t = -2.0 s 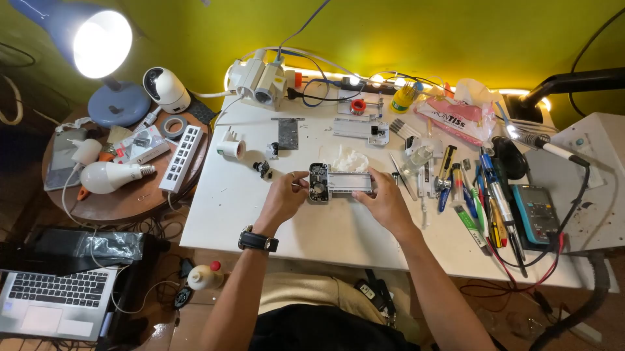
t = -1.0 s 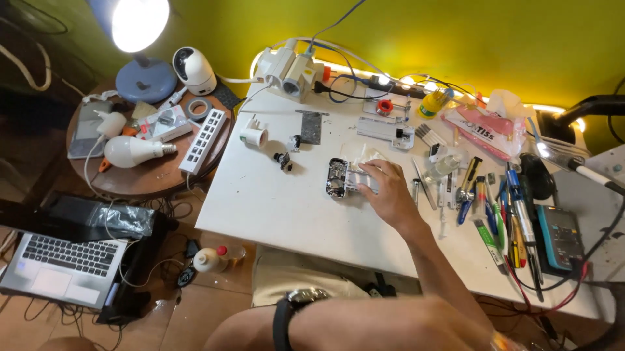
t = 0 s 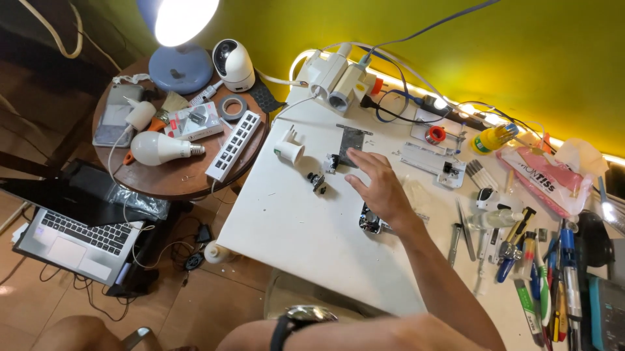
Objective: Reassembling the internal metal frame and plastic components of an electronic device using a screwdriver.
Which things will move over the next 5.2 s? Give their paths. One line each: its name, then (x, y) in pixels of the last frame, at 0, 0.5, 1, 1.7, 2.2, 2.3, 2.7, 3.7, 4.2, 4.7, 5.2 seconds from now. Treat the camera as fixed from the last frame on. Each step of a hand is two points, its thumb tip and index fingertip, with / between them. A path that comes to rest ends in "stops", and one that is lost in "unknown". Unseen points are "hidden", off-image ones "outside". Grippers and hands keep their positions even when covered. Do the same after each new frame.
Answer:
open device housing with metal frame: (374, 219) (374, 219) (374, 219) (374, 219) (374, 219) (374, 219) (386, 214) (386, 211) (384, 205) stops
small black circuit board with lens: (316, 181) (317, 180) (335, 171) (408, 189) (405, 202) (404, 202) (400, 203) (396, 209) (408, 206) (404, 200) (389, 206)
right hand: (349, 176)/(348, 153) (327, 181)/(318, 171) (345, 172)/(342, 166) (421, 187)/(416, 180) (422, 203)/(415, 191) (421, 203)/(416, 189) (405, 221)/(410, 196) (393, 224)/(408, 204) (398, 217)/(406, 193) (405, 213)/(403, 191) (381, 221)/(388, 193)

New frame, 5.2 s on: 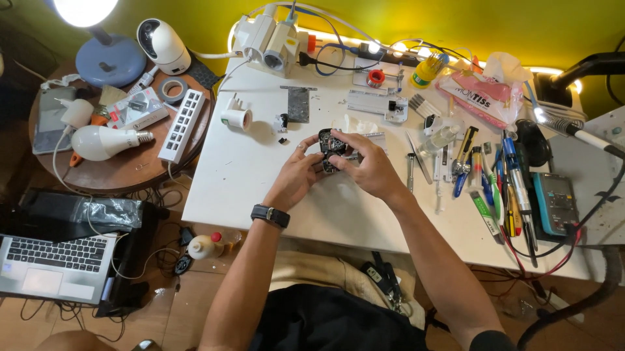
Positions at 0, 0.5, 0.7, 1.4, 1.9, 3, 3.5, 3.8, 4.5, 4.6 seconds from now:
left hand: (318, 155)/(320, 137) (319, 154)/(321, 136) (318, 154)/(320, 136) (318, 155)/(320, 137) (321, 154)/(322, 135) (319, 153)/(320, 133) (320, 154)/(321, 133) (320, 153)/(321, 134) (330, 161)/(323, 132) (331, 163)/(323, 132)
right hand: (330, 158)/(332, 132) (334, 161)/(333, 137) (335, 161)/(333, 147) (338, 152)/(335, 146) (341, 149)/(339, 142) (332, 163)/(331, 147) (333, 164)/(330, 148) (335, 165)/(331, 149) (336, 157)/(332, 148) (336, 157)/(331, 148)

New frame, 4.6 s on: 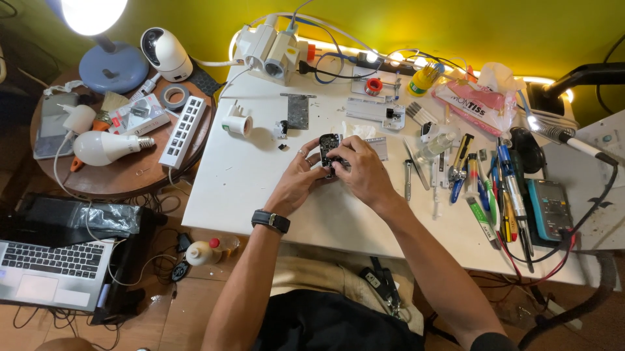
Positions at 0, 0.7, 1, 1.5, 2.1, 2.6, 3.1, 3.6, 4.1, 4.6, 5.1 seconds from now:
open device housing with metal frame: (333, 154) (334, 155) (335, 158) (348, 158) (349, 158) (341, 162) (348, 167) (337, 160) (360, 167) (369, 162) (372, 164)
left hand: (330, 169)/(322, 140) (331, 170)/(323, 140) (331, 169)/(321, 142) (329, 169)/(319, 142) (330, 169)/(320, 140) (331, 170)/(322, 141) (331, 168)/(318, 144) (329, 168)/(323, 138) (346, 172)/(342, 142) (341, 165)/(336, 145) (344, 165)/(350, 156)
right hand: (335, 163)/(330, 155) (338, 161)/(335, 156) (337, 161)/(335, 156) (373, 149)/(371, 139) (368, 153)/(373, 138) (341, 136)/(339, 128) (289, 132)/(282, 130) (334, 163)/(331, 136) (347, 168)/(348, 138) (357, 161)/(372, 131) (363, 156)/(381, 131)

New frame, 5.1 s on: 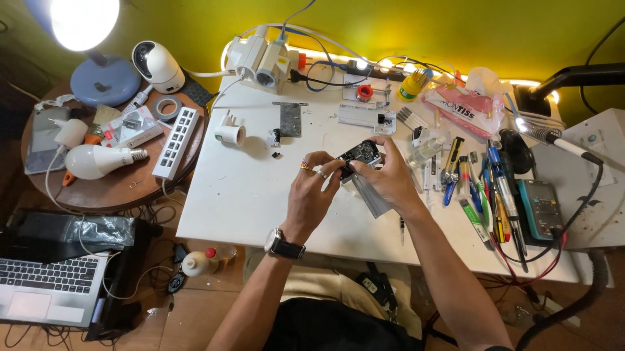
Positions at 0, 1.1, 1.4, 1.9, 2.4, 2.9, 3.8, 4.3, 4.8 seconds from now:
open device housing with metal frame: (364, 171) (363, 171) (362, 172) (362, 173) (362, 173) (362, 173) (343, 179) (336, 180) (330, 157)
metal tweezers: hidden hidden hidden hidden hidden hidden hidden (400, 151) (394, 137)
left hand: (336, 173)/(342, 164) (341, 167)/(339, 161) (338, 169)/(337, 164) (339, 168)/(336, 163) (338, 167)/(337, 162) (340, 170)/(340, 166) (336, 169)/(332, 157) (332, 170)/(329, 156) (324, 152)/(318, 132)
right hand: (355, 163)/(372, 138) (352, 169)/(366, 141) (350, 172)/(363, 142) (351, 174)/(360, 143) (352, 173)/(362, 142) (353, 173)/(362, 143) (349, 171)/(363, 164) (398, 159)/(403, 157) (396, 140)/(395, 134)

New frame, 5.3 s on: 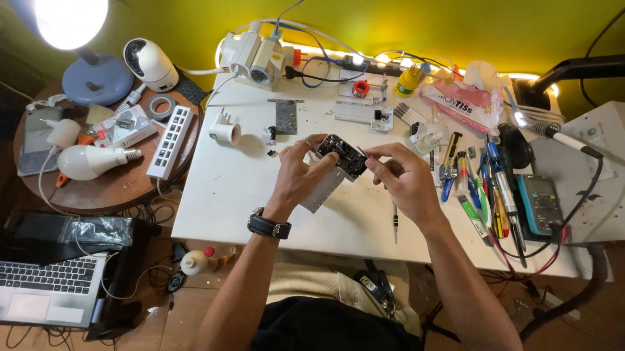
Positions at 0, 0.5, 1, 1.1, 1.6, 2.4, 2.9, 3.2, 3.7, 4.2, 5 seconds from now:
open device housing with metal frame: (336, 169) (343, 174) (343, 175) (343, 175) (344, 176) (342, 178) (342, 178) (342, 181) stops
metal tweezers: (372, 158) (380, 164) (381, 164) (381, 164) (381, 166) (379, 166) (381, 167) (381, 169) (379, 171) (381, 175) (374, 174)
left hand: (337, 156)/(331, 137) (347, 163)/(341, 145) (347, 164)/(343, 147) (348, 164)/(343, 148) (349, 165)/(343, 149) (349, 166)/(344, 149) (352, 167)/(346, 150) (349, 169)/(345, 153) stops
right hand: (371, 161)/(368, 152) (374, 164)/(367, 160) (373, 164)/(366, 161) (371, 163)/(366, 160) (371, 163)/(366, 162) (373, 165)/(368, 164) (373, 164)/(368, 162) (372, 165)/(367, 165) (373, 168)/(368, 166) (366, 173)/(366, 161) (357, 170)/(353, 159)

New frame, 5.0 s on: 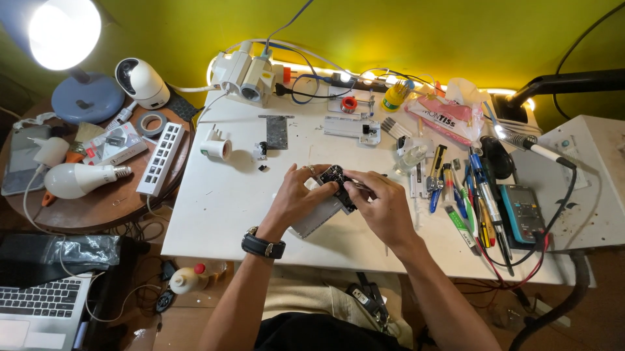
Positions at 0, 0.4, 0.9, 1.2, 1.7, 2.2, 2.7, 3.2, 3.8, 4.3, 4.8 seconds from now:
metal tweezers: (362, 186) (374, 178) (368, 181) (371, 179) (374, 177) (374, 176) (376, 177) (376, 174) (365, 180) (362, 183) (363, 185)
right hand: (346, 183)/(342, 173) (352, 178)/(356, 165) (344, 179)/(349, 171) (344, 178)/(347, 173) (348, 181)/(349, 176) (348, 178)/(350, 175) (349, 180)/(348, 173) (349, 179)/(350, 169) (352, 180)/(347, 175) stops

